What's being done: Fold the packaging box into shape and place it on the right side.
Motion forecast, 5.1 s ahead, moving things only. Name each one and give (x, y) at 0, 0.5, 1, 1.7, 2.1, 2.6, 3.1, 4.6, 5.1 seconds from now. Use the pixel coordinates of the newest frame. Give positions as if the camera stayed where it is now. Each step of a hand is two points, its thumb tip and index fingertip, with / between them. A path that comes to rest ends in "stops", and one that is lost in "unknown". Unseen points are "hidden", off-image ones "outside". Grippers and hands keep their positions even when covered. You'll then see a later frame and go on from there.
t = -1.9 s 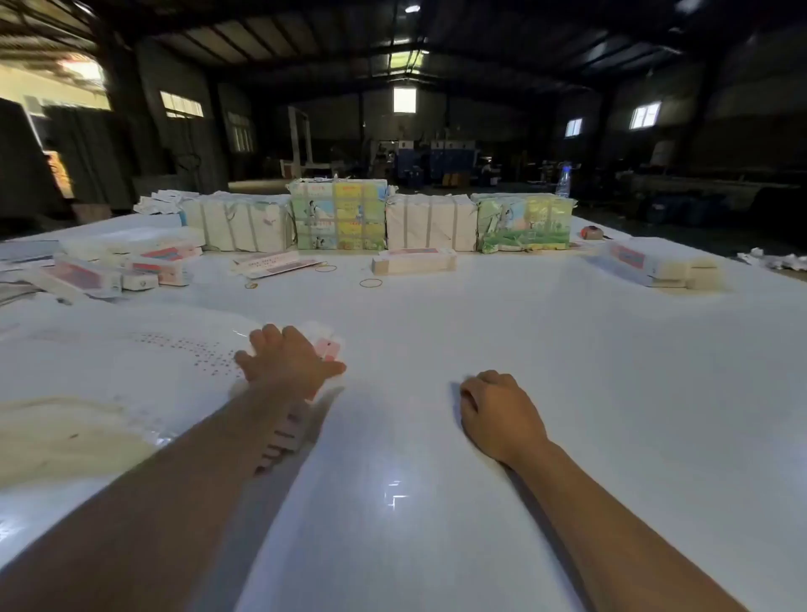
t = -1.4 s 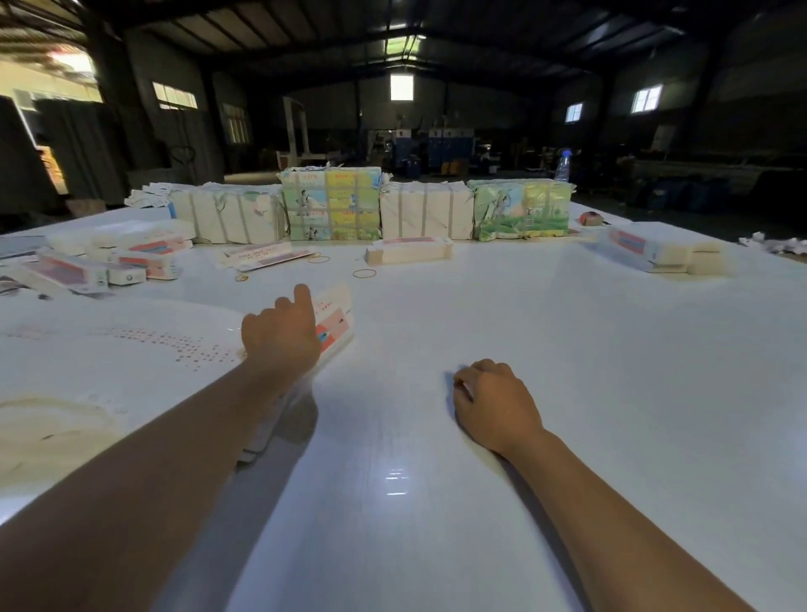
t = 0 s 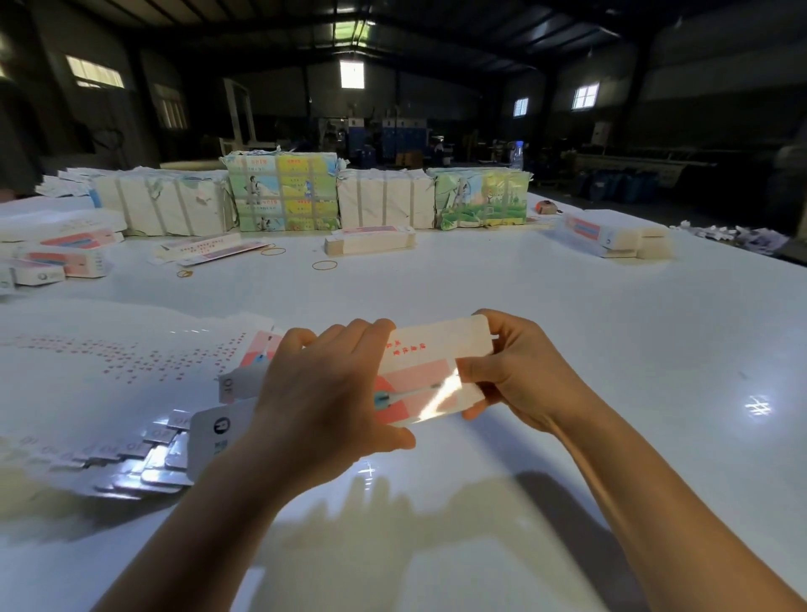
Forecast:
pink and white toothbrush box: (353, 385) (335, 360) (346, 365) (348, 377) (347, 377) (340, 385) (338, 381) (386, 322) (602, 336)
left hand: (407, 443)/(384, 348) (399, 391)/(362, 324) (403, 385)/(380, 322) (397, 395)/(374, 334) (395, 388)/(375, 327) (398, 401)/(371, 337) (403, 390)/(378, 327) (400, 406)/(377, 340) unknown
right hand: (449, 372)/(451, 352) (458, 332)/(450, 328) (425, 351)/(414, 349) (419, 349)/(407, 332) (412, 347)/(439, 298) (427, 335)/(415, 312) (437, 334)/(427, 304) (459, 346)/(460, 315) unknown

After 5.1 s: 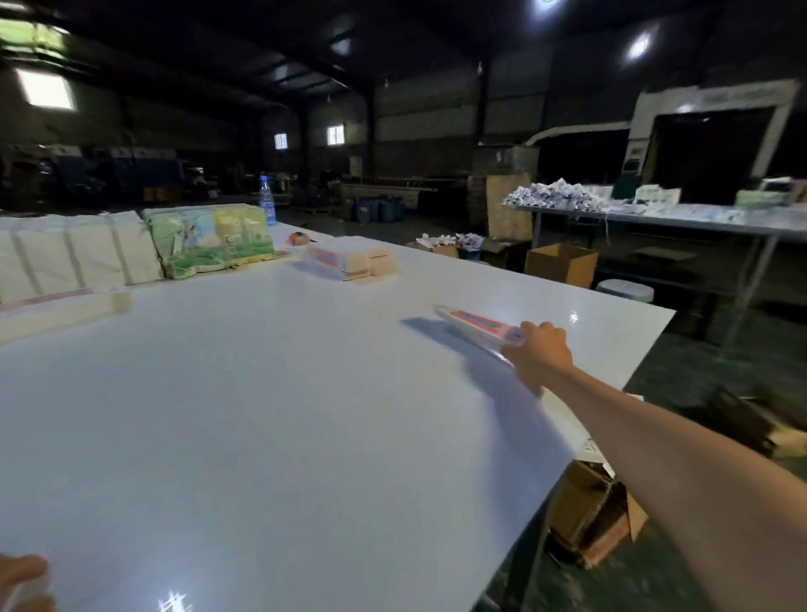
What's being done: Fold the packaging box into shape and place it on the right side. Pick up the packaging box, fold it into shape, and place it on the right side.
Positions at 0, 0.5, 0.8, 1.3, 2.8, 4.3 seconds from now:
pink and white toothbrush box: (294, 384) (451, 340) stops

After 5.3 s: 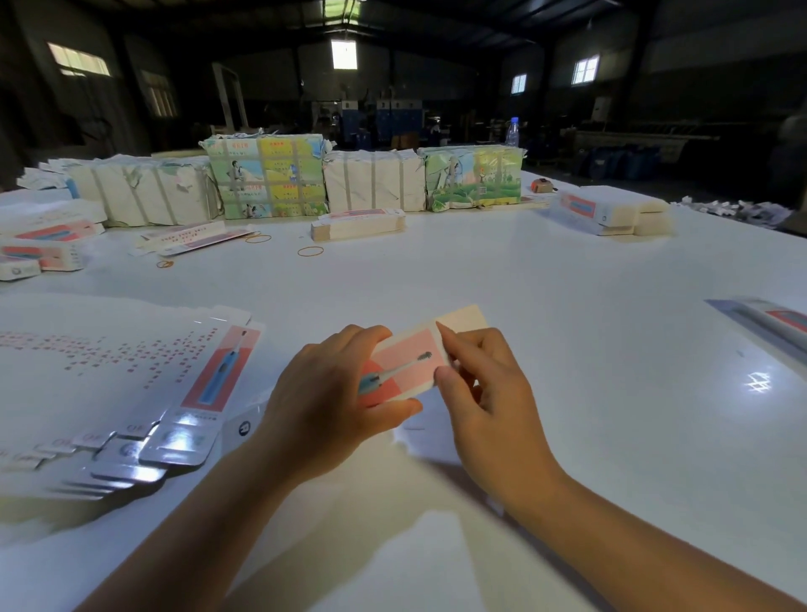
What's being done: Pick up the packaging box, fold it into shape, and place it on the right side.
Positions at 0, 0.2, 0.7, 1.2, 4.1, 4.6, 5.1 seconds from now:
pink and white toothbrush box: (359, 382) (356, 371) (371, 387) (364, 381) (793, 339) stops
pink and white toothbrush box: (208, 379) (208, 379) (208, 379) (208, 379) (208, 379) (208, 379) (188, 384)
left hand: (421, 402)/(387, 337) (412, 384)/(383, 334) (431, 397)/(404, 350) (423, 393)/(395, 338) unknown
right hand: (437, 362)/(412, 328) (433, 344)/(515, 260) (435, 360)/(434, 306) (461, 335)/(435, 319) unknown

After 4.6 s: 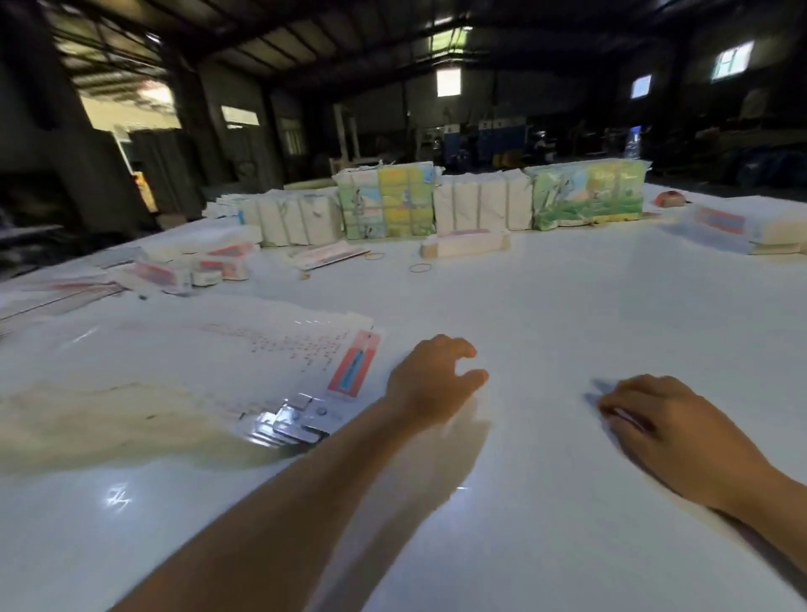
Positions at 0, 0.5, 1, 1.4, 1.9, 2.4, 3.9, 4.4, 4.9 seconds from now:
pink and white toothbrush box: (343, 370) (333, 371) (374, 346) (529, 423) (496, 402) (500, 398) (518, 405) (535, 399) (524, 394)
left hand: (488, 369)/(474, 351) (354, 375)/(299, 341) (376, 326)/(379, 313) (555, 424)/(550, 359) (588, 430)/(532, 350) (582, 413)/(547, 363) (604, 424)/(553, 363) (621, 423)/(585, 348) (590, 420)/(562, 349)
right hand: (611, 423)/(601, 422) (601, 410)/(599, 418) (612, 401)/(597, 388) (622, 383)/(611, 382) (617, 383)/(597, 369) (592, 414)/(581, 397) (602, 382)/(603, 348) (617, 380)/(601, 343) (627, 363)/(627, 324)

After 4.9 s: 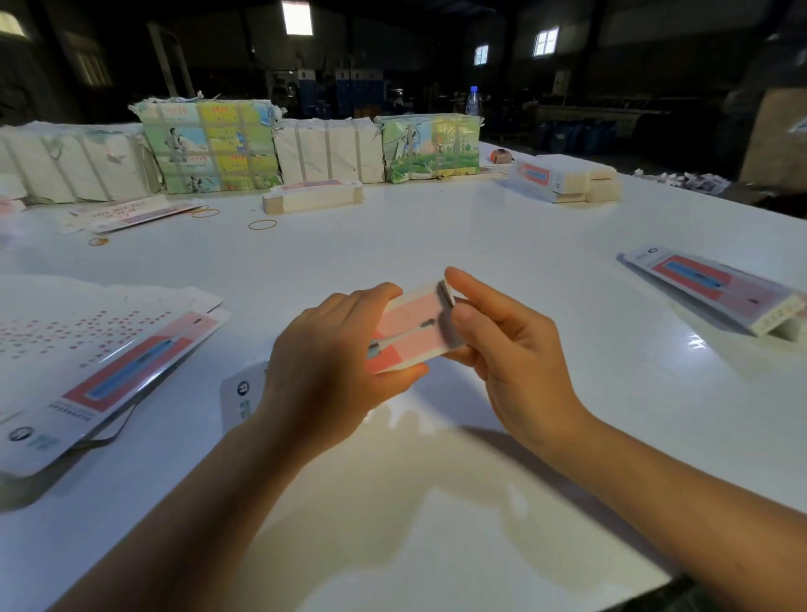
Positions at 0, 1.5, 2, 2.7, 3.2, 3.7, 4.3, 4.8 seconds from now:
pink and white toothbrush box: (353, 353) (366, 335) (790, 256) (730, 262) stops
pink and white toothbrush box: (120, 366) (120, 366) (120, 366) (120, 366) (83, 384) (56, 370) (345, 408) (315, 384)
right hand: (448, 307)/(446, 267) (432, 354)/(429, 292) outside (440, 341)/(441, 354) (420, 368)/(411, 374) (416, 366)/(417, 378) (449, 324)/(439, 312) (423, 359)/(399, 355)

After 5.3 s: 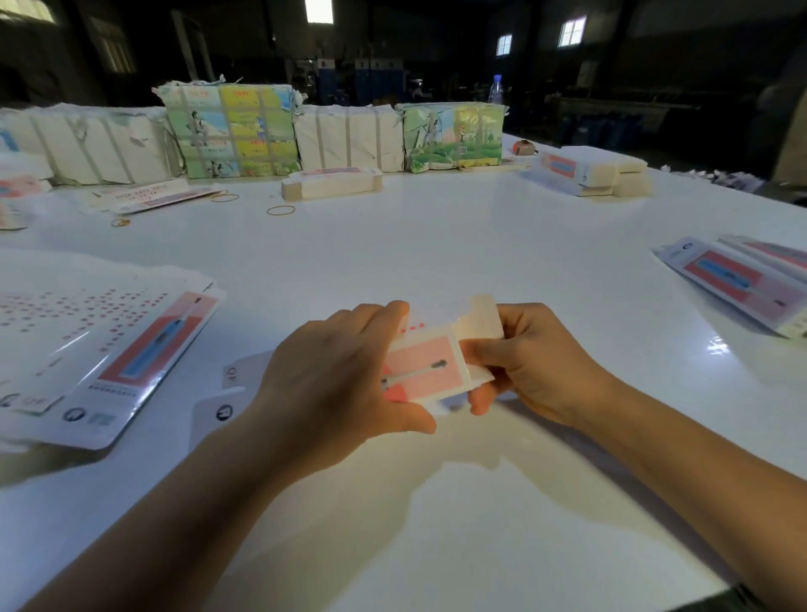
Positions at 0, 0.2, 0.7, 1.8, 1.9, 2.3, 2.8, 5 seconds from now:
pink and white toothbrush box: (353, 379) (365, 366) (345, 331) (366, 353) (362, 352) (374, 352) (360, 366) (562, 201)
left hand: (439, 422)/(405, 310) (421, 408)/(395, 316) (399, 363)/(370, 303) (429, 377)/(402, 310) (423, 368)/(396, 310) (436, 364)/(405, 320) (435, 368)/(403, 308) (411, 414)/(405, 329)
right hand: (457, 350)/(448, 351) (461, 340)/(449, 332) (470, 323)/(457, 308) (465, 347)/(419, 315) (463, 333)/(446, 262) (448, 325)/(447, 297) (457, 314)/(440, 290) (565, 270)/(584, 224)

